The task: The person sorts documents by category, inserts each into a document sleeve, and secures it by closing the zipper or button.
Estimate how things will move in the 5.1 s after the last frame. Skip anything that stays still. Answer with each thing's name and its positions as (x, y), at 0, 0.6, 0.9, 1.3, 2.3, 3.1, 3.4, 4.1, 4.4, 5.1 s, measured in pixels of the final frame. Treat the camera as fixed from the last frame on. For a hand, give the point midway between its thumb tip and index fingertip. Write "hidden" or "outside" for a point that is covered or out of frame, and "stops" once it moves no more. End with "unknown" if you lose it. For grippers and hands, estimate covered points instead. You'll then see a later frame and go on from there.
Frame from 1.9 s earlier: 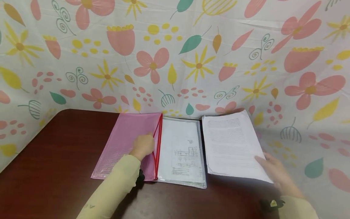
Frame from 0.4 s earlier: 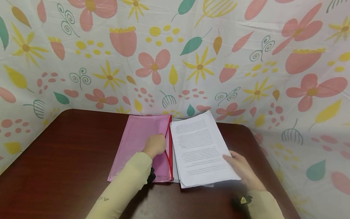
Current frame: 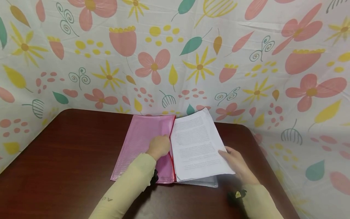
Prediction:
stack of printed white papers: (198, 145) (195, 142) (194, 143) (190, 143) (188, 142) (187, 143) (187, 142) (186, 139) (184, 139) (182, 140)
pink mesh zipper document sleeve: (148, 148) (148, 148) (147, 148) (145, 147) (144, 146) (143, 147) (143, 146) (142, 146) stops
left hand: (172, 143) (174, 144) (174, 144) (173, 143) (171, 144) (172, 149) (170, 151) (170, 149) (169, 149) (168, 145)
right hand: (224, 149) (221, 146) (219, 148) (216, 148) (207, 146) (209, 146) (210, 146) (209, 143) (205, 144) (204, 143)

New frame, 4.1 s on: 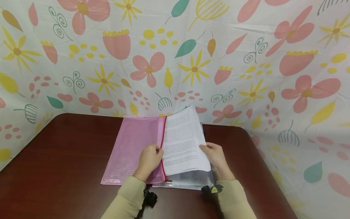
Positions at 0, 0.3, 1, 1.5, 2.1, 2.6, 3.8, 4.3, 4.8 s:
stack of printed white papers: (183, 142) (181, 142) (178, 143) (177, 144) (182, 140) (181, 139) (172, 146) (172, 147) (171, 143)
right hand: (205, 145) (202, 146) (201, 146) (200, 148) (209, 143) (208, 141) (197, 145) (198, 143) (199, 138)

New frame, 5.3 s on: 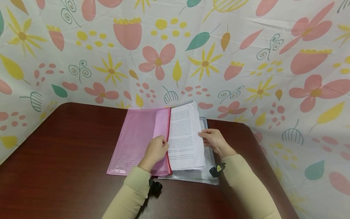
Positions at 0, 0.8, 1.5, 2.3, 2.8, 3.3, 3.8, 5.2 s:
stack of printed white papers: (177, 137) (174, 137) (173, 136) (170, 136) (168, 137) (165, 137) (162, 137) (155, 137)
right hand: (204, 133) (201, 133) (201, 133) (197, 133) (195, 133) (192, 133) (189, 133) (184, 139)

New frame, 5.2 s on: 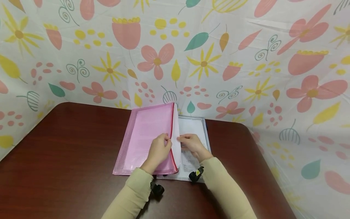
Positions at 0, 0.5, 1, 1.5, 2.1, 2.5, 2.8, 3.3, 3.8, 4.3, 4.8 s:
stack of printed white papers: (154, 137) (149, 137) (148, 137) (146, 136) (144, 139) stops
left hand: (175, 140) (176, 141) (175, 140) (173, 138) (174, 143) (175, 156) (177, 160) stops
right hand: (182, 139) (178, 140) (177, 138) (178, 142) (179, 172) (183, 175) (182, 174) (181, 173) (181, 170) (180, 165) (180, 162)

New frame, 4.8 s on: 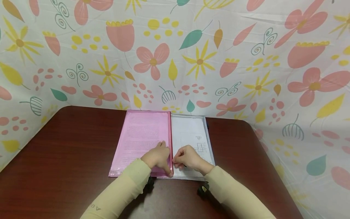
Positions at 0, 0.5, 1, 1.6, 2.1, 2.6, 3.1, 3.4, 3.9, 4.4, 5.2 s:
stack of printed white papers: (144, 142) (144, 142) (144, 142) (144, 142) (144, 142) (144, 142) (144, 142) (144, 142) (143, 144) (144, 147) (149, 151)
pink mesh zipper document sleeve: (144, 142) (144, 142) (144, 142) (144, 142) (144, 142) (144, 142) (144, 142) (144, 142) (143, 145) (144, 148) (149, 152)
right hand: (179, 161) (179, 156) (179, 152) (178, 149) (178, 144) (178, 139) (178, 135) (177, 132) (177, 129) (178, 126) (183, 114)

